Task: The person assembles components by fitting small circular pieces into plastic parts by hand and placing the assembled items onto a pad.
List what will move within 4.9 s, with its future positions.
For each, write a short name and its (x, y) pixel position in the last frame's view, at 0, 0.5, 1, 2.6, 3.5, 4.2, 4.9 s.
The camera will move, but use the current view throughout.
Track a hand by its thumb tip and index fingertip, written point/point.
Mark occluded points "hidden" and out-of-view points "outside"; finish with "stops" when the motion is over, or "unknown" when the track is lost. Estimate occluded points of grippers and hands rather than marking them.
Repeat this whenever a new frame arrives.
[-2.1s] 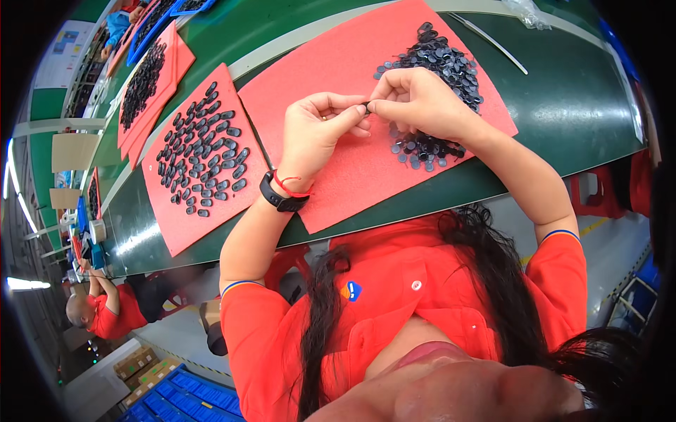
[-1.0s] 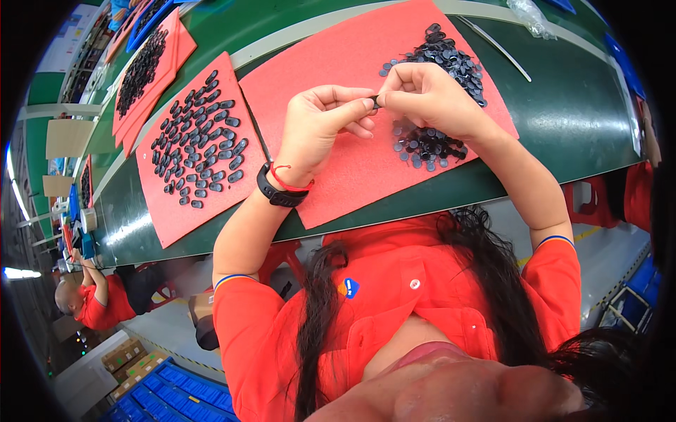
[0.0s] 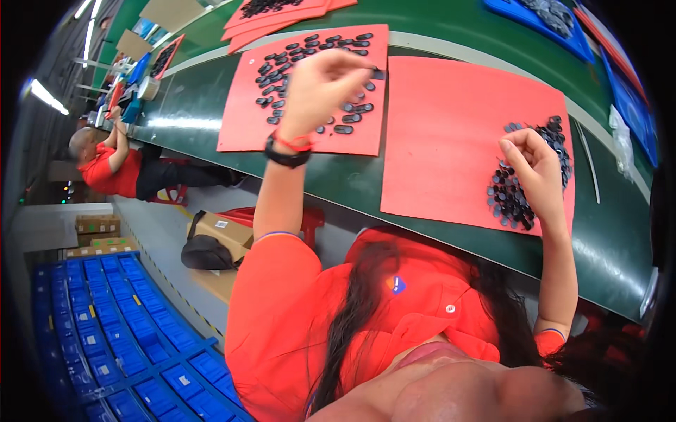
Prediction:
black oval plastic shell: (377, 74) (265, 111) hidden hidden hidden hidden hidden
small black disc with wire: hidden hidden hidden hidden (577, 110) (558, 108) (552, 108)
left hand: (364, 72)/(368, 67) (255, 109)/(251, 109) (458, 91)/(460, 80) (534, 127)/(541, 131) (539, 130)/(555, 136) (508, 112)/(510, 108) (536, 151)/(539, 142)
right hand: (506, 144)/(505, 146) (510, 144)/(510, 150) (524, 140)/(526, 135) (483, 161)/(485, 152) (586, 114)/(582, 103) (569, 115)/(566, 105) (564, 113)/(561, 105)

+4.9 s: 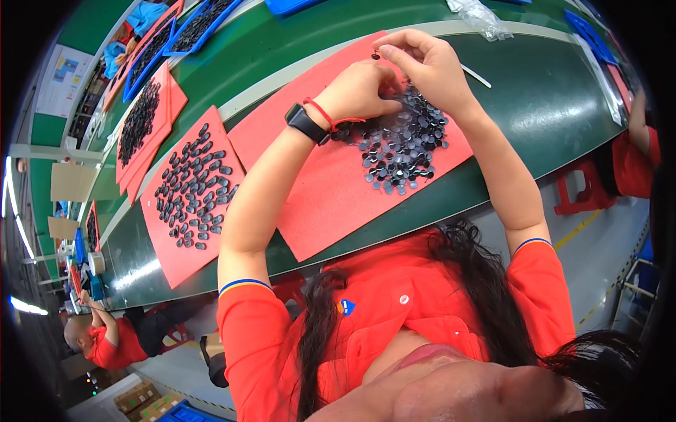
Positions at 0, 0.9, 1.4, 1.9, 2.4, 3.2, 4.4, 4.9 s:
small black disc with wire: (375, 57) (374, 60) (373, 63) (372, 64) (382, 67) (366, 87) hidden hidden
left hand: (397, 103)/(395, 91) (358, 107)/(360, 95) (347, 91)/(350, 83) (360, 106)/(359, 94) (368, 101)/(373, 95) (348, 113)/(344, 108) (326, 115)/(329, 99) (323, 123)/(326, 104)
right hand: (387, 51)/(381, 45) (385, 54)/(379, 50) (385, 56)/(380, 52) (387, 56)/(380, 53) (392, 57)/(382, 52) (374, 79)/(369, 81) (357, 116)/(349, 115) (355, 109)/(354, 104)

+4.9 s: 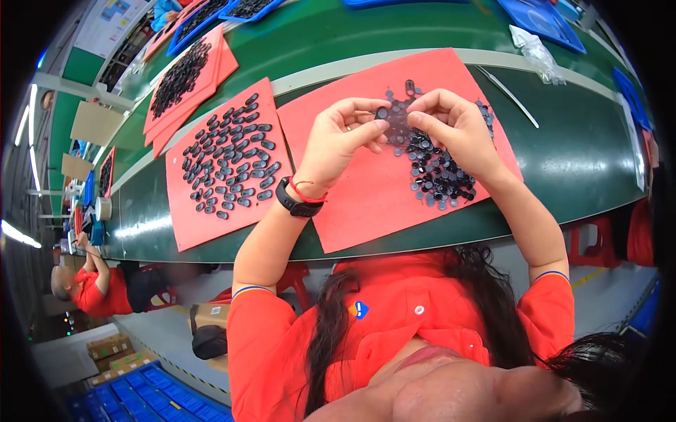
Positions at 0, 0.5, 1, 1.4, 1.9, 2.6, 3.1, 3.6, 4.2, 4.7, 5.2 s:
black oval plastic shell: (382, 114) (382, 115) (386, 121) (389, 128) (393, 137) (393, 139) (394, 139) (395, 141) (399, 141) (397, 146) (397, 149)
left hand: (382, 122)/(387, 104) (367, 102)/(383, 101) (381, 125)/(390, 110) (383, 137)/(399, 120) (384, 138)/(390, 129) (389, 142)/(394, 129) (390, 142)/(394, 132) (389, 143)/(394, 134) (392, 143)/(397, 135) (392, 147)/(395, 141) unknown
right hand: (415, 116)/(414, 111) (419, 121)/(423, 120) (420, 128)/(424, 126) (420, 127)/(423, 123) (408, 135)/(410, 131) (407, 136)/(412, 136) (406, 137)/(410, 128) (404, 139)/(405, 140) (406, 137)/(411, 141) (403, 146)/(405, 148) (403, 150)/(407, 150)

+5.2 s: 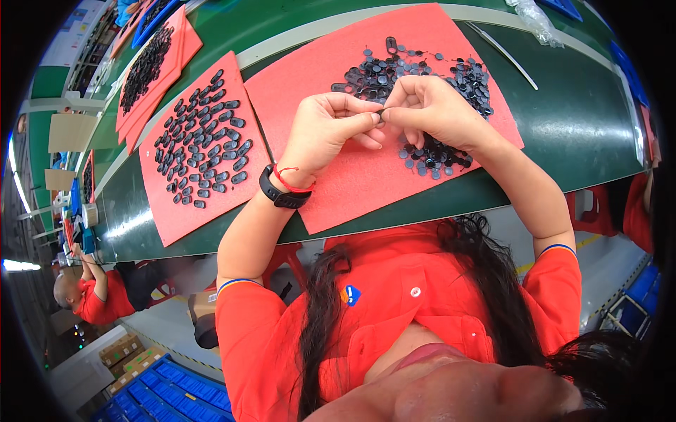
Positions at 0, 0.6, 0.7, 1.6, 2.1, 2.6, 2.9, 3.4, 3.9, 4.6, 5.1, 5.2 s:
black oval plastic shell: (380, 114) (380, 114) (380, 114) (388, 111) (276, 81) (167, 180) hidden hidden hidden hidden hidden hidden
black oval plastic shell: hidden hidden hidden hidden hidden hidden hidden hidden (338, 79) (352, 83) (369, 94) (371, 98)
right hand: (388, 114)/(392, 114) (388, 114)/(393, 114) (389, 115)/(393, 114) (393, 109)/(401, 109) (387, 100)/(390, 98) (385, 105)/(387, 103) (395, 104)/(393, 91) (395, 96)/(399, 90) (387, 102)/(389, 94) (394, 96)/(395, 90) (391, 92)/(385, 83) (390, 97)/(386, 90)

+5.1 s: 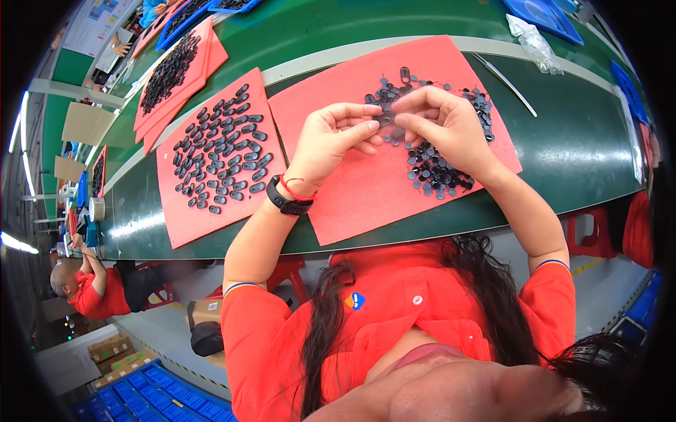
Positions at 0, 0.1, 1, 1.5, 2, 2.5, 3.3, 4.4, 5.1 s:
black oval plastic shell: (383, 119) (386, 123) (387, 129) (388, 129) (386, 131) (387, 136) (394, 137) hidden hidden
left hand: (374, 121)/(380, 113) (376, 124)/(381, 114) (381, 130)/(385, 122) (383, 131)/(386, 124) (381, 131)/(384, 124) (381, 134)/(384, 129) (388, 134)/(389, 131) (194, 154)/(190, 152) (369, 111)/(364, 100)
right hand: (404, 118)/(399, 110) (403, 123)/(399, 116) (396, 125)/(401, 122) (395, 127)/(401, 120) (394, 129)/(393, 127) (393, 131)/(397, 132) (399, 132)/(405, 130) (401, 117)/(402, 112) (396, 141)/(397, 131)

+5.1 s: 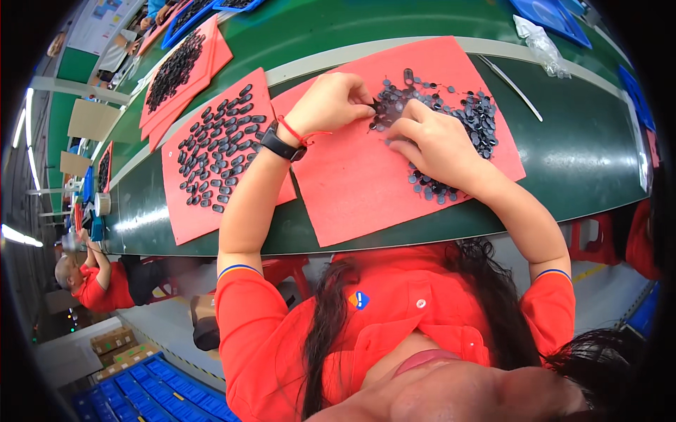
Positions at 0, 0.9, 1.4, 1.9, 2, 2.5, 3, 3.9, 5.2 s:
black oval plastic shell: (377, 108) (386, 129) (386, 134) (387, 136) (387, 136) (389, 138) (391, 139) hidden (395, 145)
left hand: (372, 112)/(367, 101) (374, 130)/(380, 123) (379, 134)/(384, 127) unknown
right hand: (398, 143)/(399, 133) (404, 132)/(404, 126) (401, 132)/(402, 124) (399, 132)/(404, 128) (398, 132)/(404, 129) (398, 135)/(401, 128) (398, 139)/(403, 142) (400, 144)/(405, 146) (400, 145)/(405, 147)

